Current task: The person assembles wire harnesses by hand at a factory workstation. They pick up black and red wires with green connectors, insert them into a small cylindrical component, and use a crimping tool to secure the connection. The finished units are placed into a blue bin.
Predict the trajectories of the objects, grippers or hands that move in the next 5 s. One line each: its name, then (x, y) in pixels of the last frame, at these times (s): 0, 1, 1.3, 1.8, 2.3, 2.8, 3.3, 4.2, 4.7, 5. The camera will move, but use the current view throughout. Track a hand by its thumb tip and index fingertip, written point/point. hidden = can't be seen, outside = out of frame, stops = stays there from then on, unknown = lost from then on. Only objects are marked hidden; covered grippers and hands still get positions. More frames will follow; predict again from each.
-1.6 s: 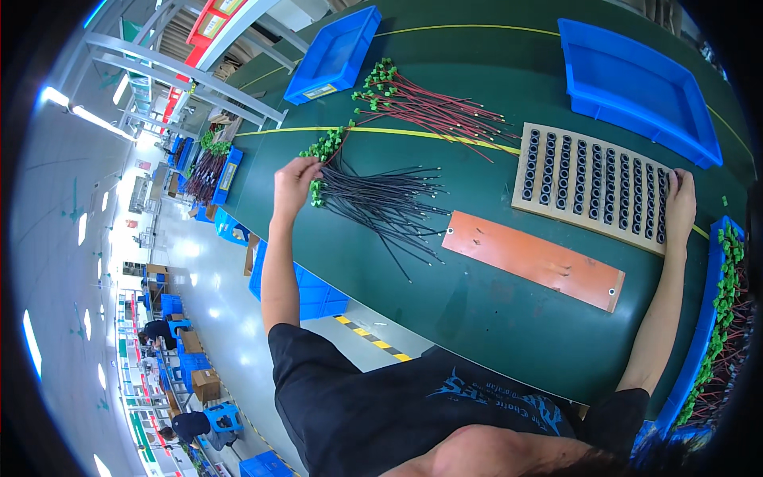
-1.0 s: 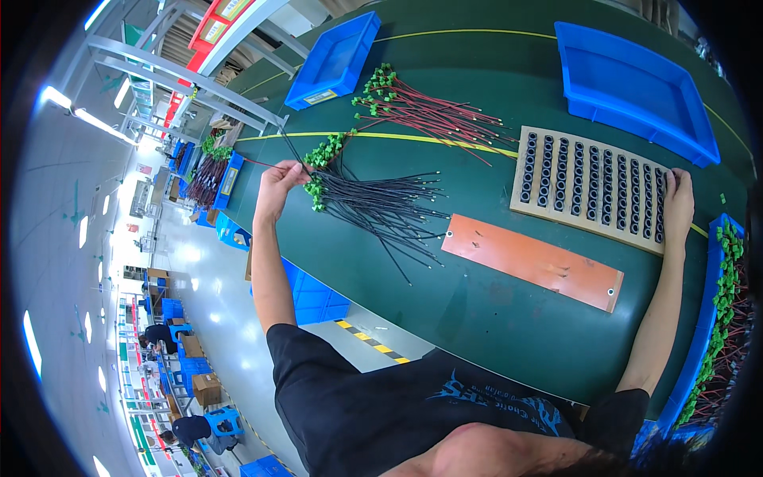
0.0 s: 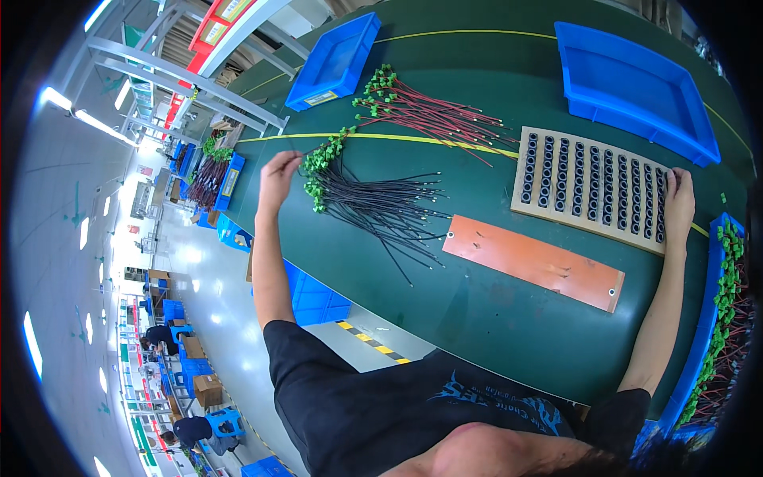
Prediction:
black wire with green connector: (293, 148) (527, 262) (529, 249) (560, 278) (569, 279) (570, 280) (575, 278) (573, 282) (595, 282) (590, 298)
red wire with green connector: hidden (532, 228) (510, 205) (564, 278) (574, 276) (575, 278) (578, 276) (575, 280) (598, 279) (589, 299)
small black cylindrical ferrite core: hidden (587, 296) (593, 294) (605, 289) (605, 291) (605, 292) (615, 275) (586, 285) (588, 284) (544, 280)
left hand: (298, 160)/(297, 161) (513, 235)/(518, 237) (499, 220)/(507, 223) (549, 281)/(554, 275) (557, 283)/(561, 286) (563, 284)/(566, 288) (559, 283)/(560, 285) (561, 285)/(563, 283) (525, 288)/(523, 286) (495, 286)/(501, 273)
right hand: (674, 171)/(676, 170) (568, 289)/(559, 274) (581, 286)/(574, 266) (596, 275)/(585, 266) (592, 279)/(603, 246) (589, 281)/(608, 245) (630, 269)/(617, 250) (602, 281)/(581, 262) (606, 278)/(579, 268) (556, 273)/(533, 267)

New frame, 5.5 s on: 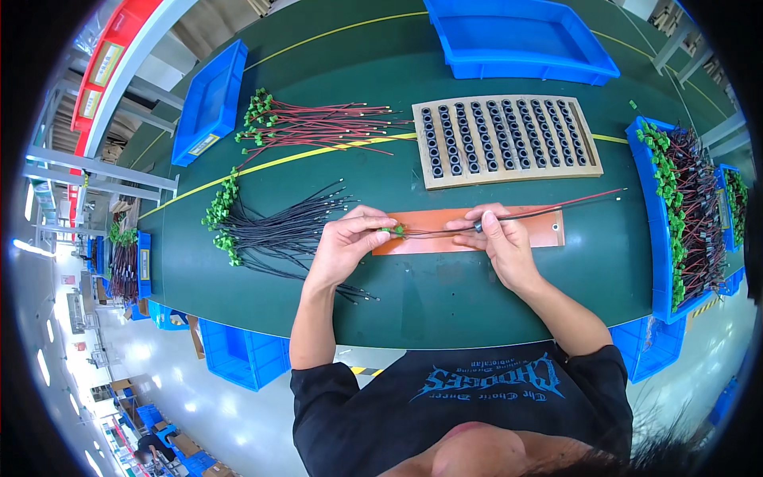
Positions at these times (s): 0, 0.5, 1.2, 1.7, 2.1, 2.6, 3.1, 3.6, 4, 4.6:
black wire with green connector: (489, 223) (495, 220) (496, 220) (493, 223) (496, 221) (499, 220) (489, 222) (495, 219) (469, 209) (437, 195)
red wire with green connector: (495, 221) (498, 218) (497, 219) (495, 221) (496, 222) (499, 221) (489, 222) (500, 217) (464, 211) (387, 151)
small black cylindrical ferrite core: (478, 225) (480, 223) (478, 227) (477, 228) (479, 227) (479, 226) (467, 227) (465, 223) (445, 223) (443, 209)
left hand: (386, 239)/(392, 217) (388, 229)/(386, 200) (392, 229)/(394, 208) (413, 272)/(412, 252) (387, 249)/(393, 229) (392, 242)/(399, 213) (407, 242)/(403, 216) (420, 239)/(420, 226) (417, 235)/(421, 223) (412, 195)/(420, 178)
right hand: (489, 212)/(467, 216) (491, 213)/(469, 212) (492, 214)/(469, 218) (491, 215)/(469, 219) (490, 215)/(470, 217) (488, 216)/(471, 214) (472, 221)/(458, 217) (470, 221)/(453, 213) (450, 214)/(435, 216) (441, 209)/(438, 222)

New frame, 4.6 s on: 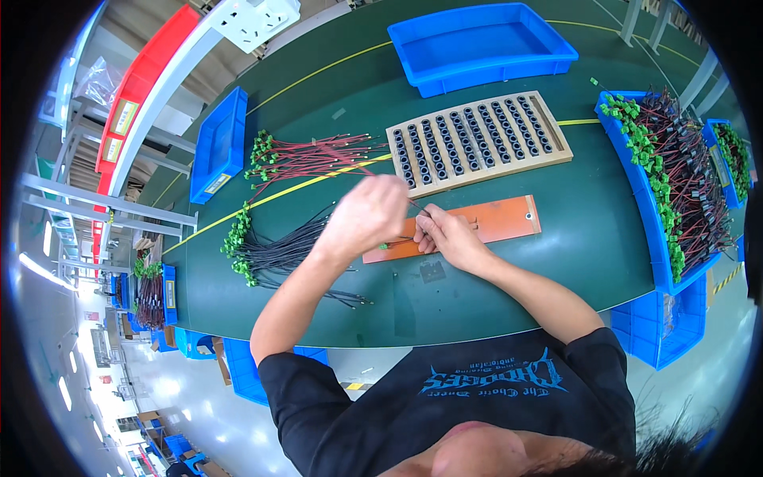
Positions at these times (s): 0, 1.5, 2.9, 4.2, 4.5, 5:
black wire with green connector: (412, 204) (453, 210) (466, 215) (456, 225) (471, 215) (461, 216)
red wire with green connector: (364, 172) (452, 201) (468, 218) (455, 224) (473, 214) (463, 214)
small black cylindrical ferrite core: (423, 216) (454, 207) (462, 213) (456, 222) hidden hidden
left hand: (388, 205)/(392, 190) (433, 204)/(430, 202) (449, 224)/(450, 220) (458, 230)/(453, 215) (473, 220)/(478, 215) (469, 219)/(473, 213)
right hand: (420, 216)/(421, 229) (467, 212)/(462, 204) (468, 210)/(465, 202) (500, 192)/(497, 194) (492, 205)/(487, 201) (489, 202)/(483, 205)

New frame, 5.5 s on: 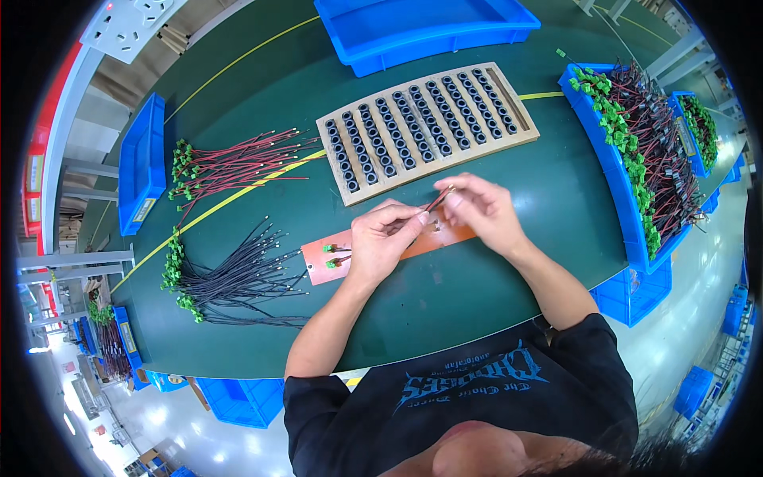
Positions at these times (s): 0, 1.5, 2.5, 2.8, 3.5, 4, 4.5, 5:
black wire with green connector: (417, 215) (412, 237) (410, 235) (409, 234) (412, 234) (420, 229) (420, 233) (410, 232)
red wire with green connector: (420, 212) (416, 223) (410, 234) (409, 232) (412, 231) (421, 226) (428, 231) (409, 232)
left hand: (422, 219)/(424, 211) (416, 217)/(416, 198) (412, 242)/(404, 236) (410, 242)/(402, 237) (419, 239)/(409, 223) (432, 230)/(430, 205) (461, 213)/(455, 222) (374, 218)/(374, 213)
right hand: (455, 192)/(440, 189) (438, 202)/(434, 212) (455, 215)/(462, 216) (456, 215)/(468, 218) (463, 210)/(478, 215) (473, 205)/(485, 211) (471, 202)/(471, 202) (471, 197)/(481, 205)

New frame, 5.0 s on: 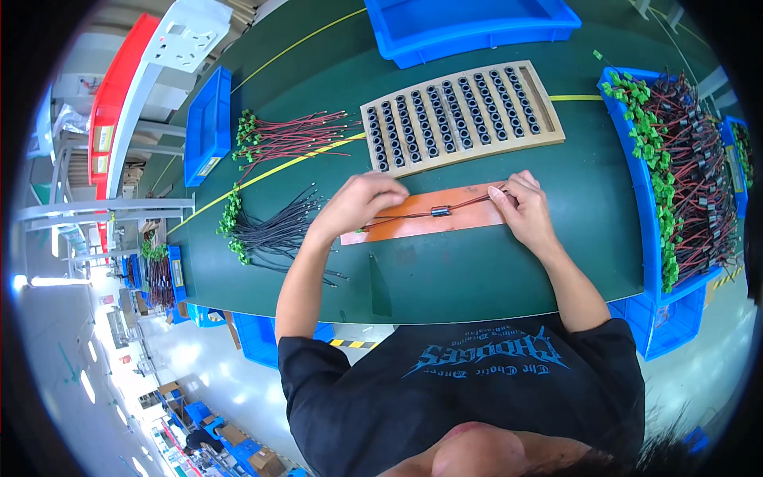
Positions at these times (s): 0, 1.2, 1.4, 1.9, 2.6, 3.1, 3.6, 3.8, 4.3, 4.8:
left hand: (399, 196)/(402, 192) (354, 236)/(353, 233) (350, 226)/(343, 212) (356, 223)/(351, 206) (353, 239)/(351, 231) (361, 236)/(355, 222) (450, 222)/(446, 206) (449, 222)/(444, 207) (401, 233)/(395, 224) (434, 227)/(429, 211)

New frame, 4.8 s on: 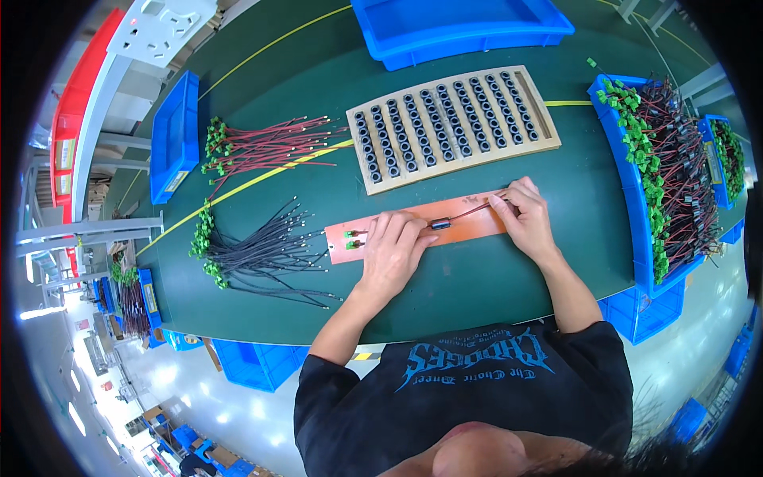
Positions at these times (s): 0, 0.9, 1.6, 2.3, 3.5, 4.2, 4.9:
black wire with green connector: (433, 225) (435, 226) (440, 218) (411, 201) (446, 226) (459, 239) (534, 202)
red wire with green connector: (433, 224) (436, 223) (443, 216) (402, 172) (445, 222) (460, 235) (527, 210)
small black cylindrical ferrite core: (440, 223) (441, 224) (429, 220) (406, 203) (442, 244) (455, 250) (529, 209)
left hand: (431, 238)/(426, 222) (453, 234)/(452, 212) (441, 231)/(443, 209) (376, 172)/(414, 191) (440, 230)/(461, 236) (448, 235)/(470, 237) (461, 259)/(466, 236)
right hand: (491, 199)/(497, 204) (489, 200)/(497, 203) (486, 195)/(479, 198) (496, 98)/(460, 147) (444, 190)/(428, 200) (471, 171)/(454, 183) (554, 168)/(536, 196)

